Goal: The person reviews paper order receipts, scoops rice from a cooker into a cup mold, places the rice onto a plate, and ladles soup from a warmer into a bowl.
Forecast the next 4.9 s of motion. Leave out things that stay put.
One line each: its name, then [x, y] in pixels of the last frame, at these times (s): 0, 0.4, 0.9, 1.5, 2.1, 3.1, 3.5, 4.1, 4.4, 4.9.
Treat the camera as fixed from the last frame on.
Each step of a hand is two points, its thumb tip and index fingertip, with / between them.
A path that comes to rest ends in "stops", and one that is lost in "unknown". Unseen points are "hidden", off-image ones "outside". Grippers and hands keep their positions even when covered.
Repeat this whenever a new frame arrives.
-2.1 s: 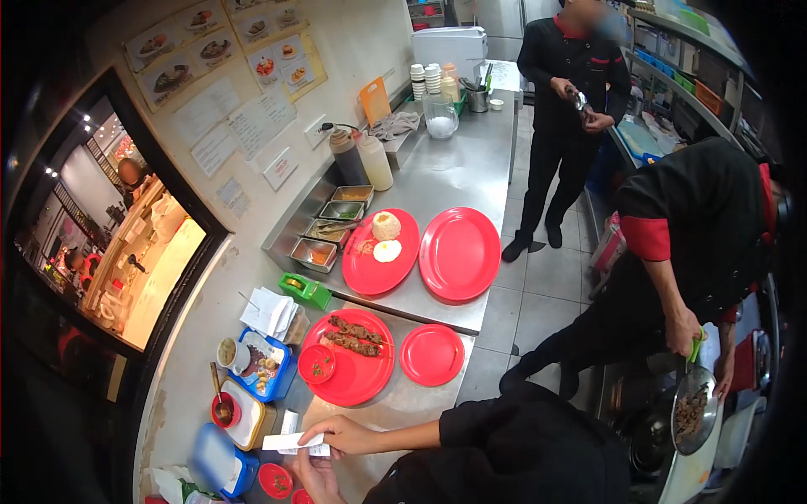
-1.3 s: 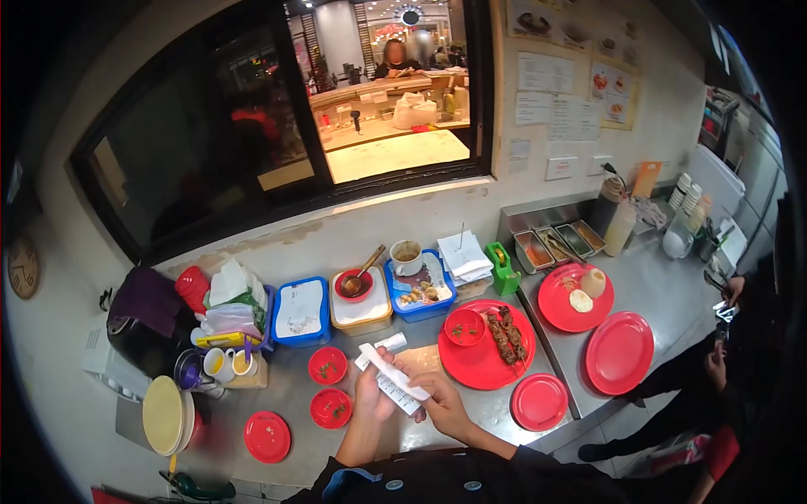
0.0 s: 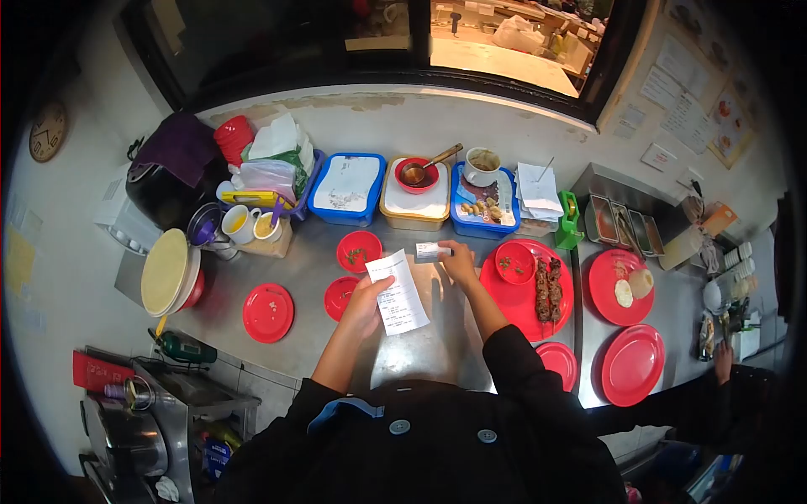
long paper receipt: [397, 292] [397, 296] [422, 300] [423, 314] [423, 314] [400, 277] [528, 196] [545, 177] stops
short curled paper receipt: [431, 252] [443, 266] [460, 278] [441, 277] [367, 246] [325, 292] [331, 288] [341, 280] [413, 312] [344, 314]
left hand: [391, 277]/[398, 271] [385, 272]/[394, 268] [418, 281]/[424, 276] [435, 274]/[438, 265] [363, 258]/[356, 232] [314, 302]/[306, 281] [322, 291]/[315, 274] [338, 278]/[329, 263] [407, 310]/[406, 293] [326, 289]/[311, 263]
right hand: [439, 253]/[440, 244] [459, 267]/[457, 257] [477, 289]/[479, 269] [476, 291]/[475, 271] [495, 322]/[488, 312] [403, 295]/[407, 281] [535, 203]/[537, 186] [543, 182]/[550, 171] [552, 200]/[559, 186] [471, 322]/[469, 313]

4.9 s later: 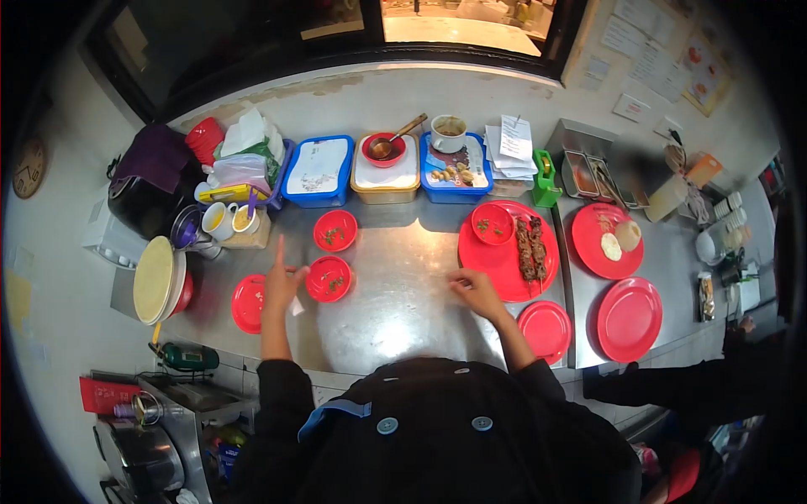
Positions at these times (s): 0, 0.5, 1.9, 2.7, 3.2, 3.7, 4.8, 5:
left hand: [305, 270]/[288, 247] [356, 261]/[356, 235] [331, 346]/[310, 332] [186, 288]/[185, 279] [204, 195]/[207, 184] [207, 199]/[209, 188] unknown
right hand: [451, 286]/[449, 277] [454, 301]/[452, 295] [435, 355]/[431, 349] [214, 217]/[206, 210] [221, 203]/[223, 201] [214, 199]/[214, 193] unknown

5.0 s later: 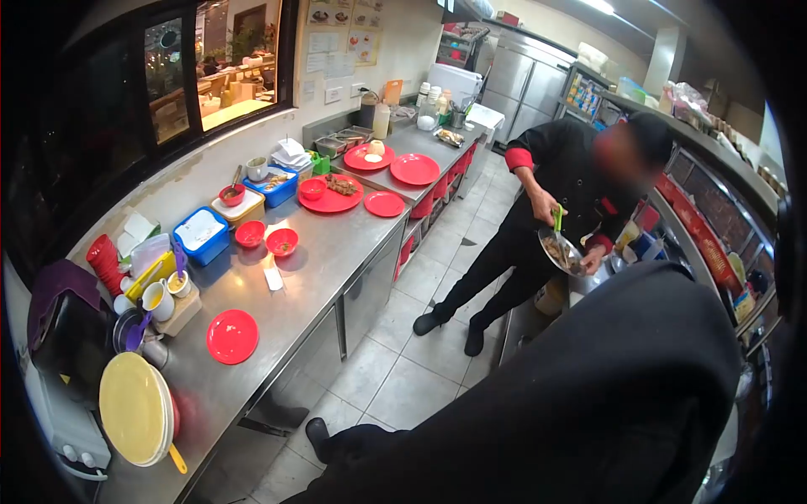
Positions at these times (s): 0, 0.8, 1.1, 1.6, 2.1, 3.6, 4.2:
left hand: [654, 399]/[661, 388] [523, 347]/[516, 351] [500, 397]/[495, 392] [489, 381]/[491, 378] [491, 399]/[527, 391] [385, 447]/[373, 435] unknown
right hand: [626, 344]/[622, 335] [539, 424]/[547, 418] [504, 406]/[502, 405] [512, 417]/[519, 417] [490, 395]/[501, 379] [263, 398]/[231, 410] unknown

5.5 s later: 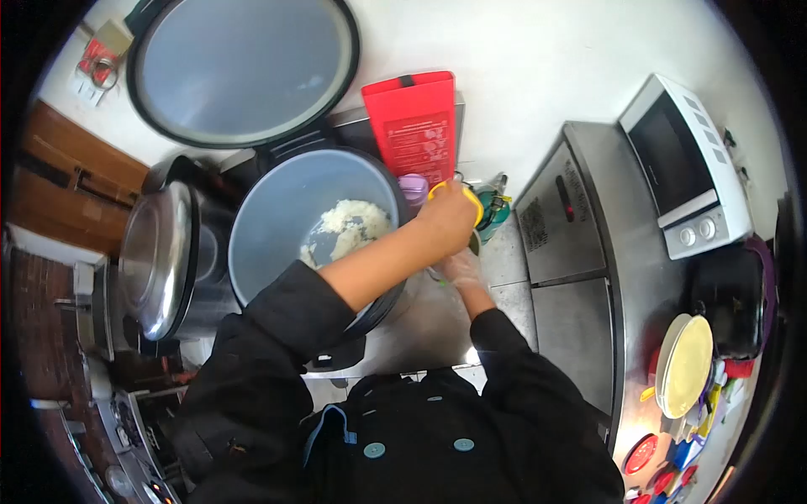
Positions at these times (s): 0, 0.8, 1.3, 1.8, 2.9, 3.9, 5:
yellow cup mold: [456, 202] [311, 220] [371, 272] [355, 288] [279, 231] [290, 238] [296, 260]
green rice paddle: [444, 277] hidden hidden hidden [230, 240] [224, 238] [240, 232]
molded rice portion: hidden hidden hidden hidden [277, 209] [277, 230] [286, 261]
left hand: [458, 227]/[455, 215] [311, 230]/[312, 221] [343, 279]/[351, 269] [344, 274]/[337, 275] [234, 262]/[242, 268] [242, 258]/[247, 265] [247, 277]/[248, 287]
right hand: [441, 253]/[446, 252] [345, 231]/[348, 229] [385, 274]/[383, 273] [354, 290]/[357, 288] [280, 265]/[279, 247] [272, 260]/[280, 245] [290, 254]/[296, 243]

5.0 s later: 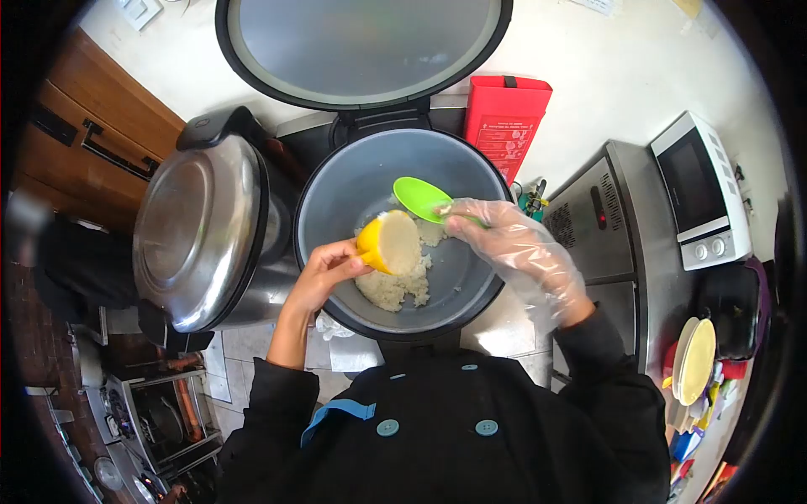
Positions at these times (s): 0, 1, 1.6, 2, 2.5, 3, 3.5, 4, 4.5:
yellow cup mold: [388, 243] [433, 240] outside outside outside hidden [659, 461] [566, 271] [643, 318]
green rice paddle: [425, 200] [543, 259] hidden hidden hidden hidden hidden hidden [634, 333]
molded rice portion: [398, 242] [444, 240] [625, 487] outside outside outside stops
left hand: [362, 258]/[357, 270] [396, 283]/[399, 258] [638, 492]/[633, 490] outside outside outside [637, 451]/[637, 448] [549, 268]/[543, 264] [686, 264]/[693, 250]
right hand: [451, 234]/[442, 223] [532, 261]/[537, 243] [540, 487]/[541, 484] outside outside outside outside [621, 469]/[617, 463] [710, 402]/[711, 400]

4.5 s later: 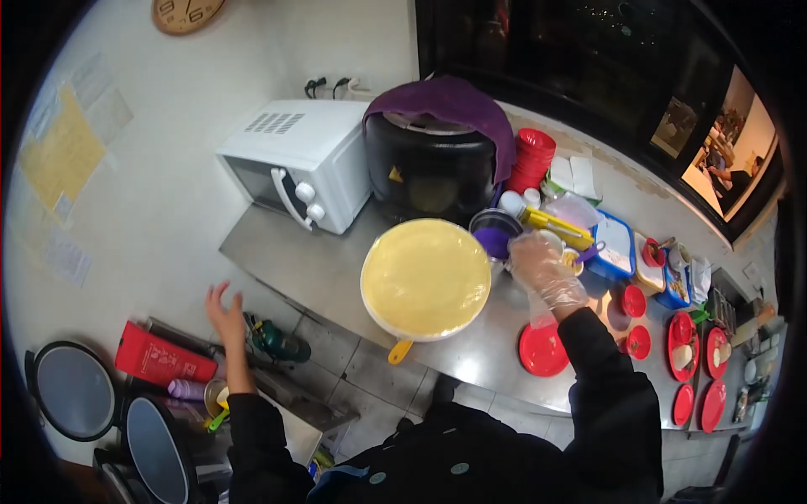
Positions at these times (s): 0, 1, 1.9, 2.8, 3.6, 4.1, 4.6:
purple cloth: [448, 107] [374, 39] [281, 232] stops
metal soup warmer lid: hidden [421, 99] [428, 102] [465, 38] stops
purple ladle: [494, 239] [518, 209] [520, 192] [452, 97] [428, 130] [490, 89] [684, 254]
left hand: [237, 296]/[225, 284] outside [393, 125]/[388, 118] outside [257, 212]/[256, 209] [308, 213]/[310, 209] [582, 332]/[587, 325]
right hand: [517, 254]/[518, 249] [528, 247]/[528, 228] [524, 223]/[528, 212] [470, 90]/[468, 86] [460, 123]/[460, 123] [529, 114]/[529, 111] [710, 282]/[712, 290]

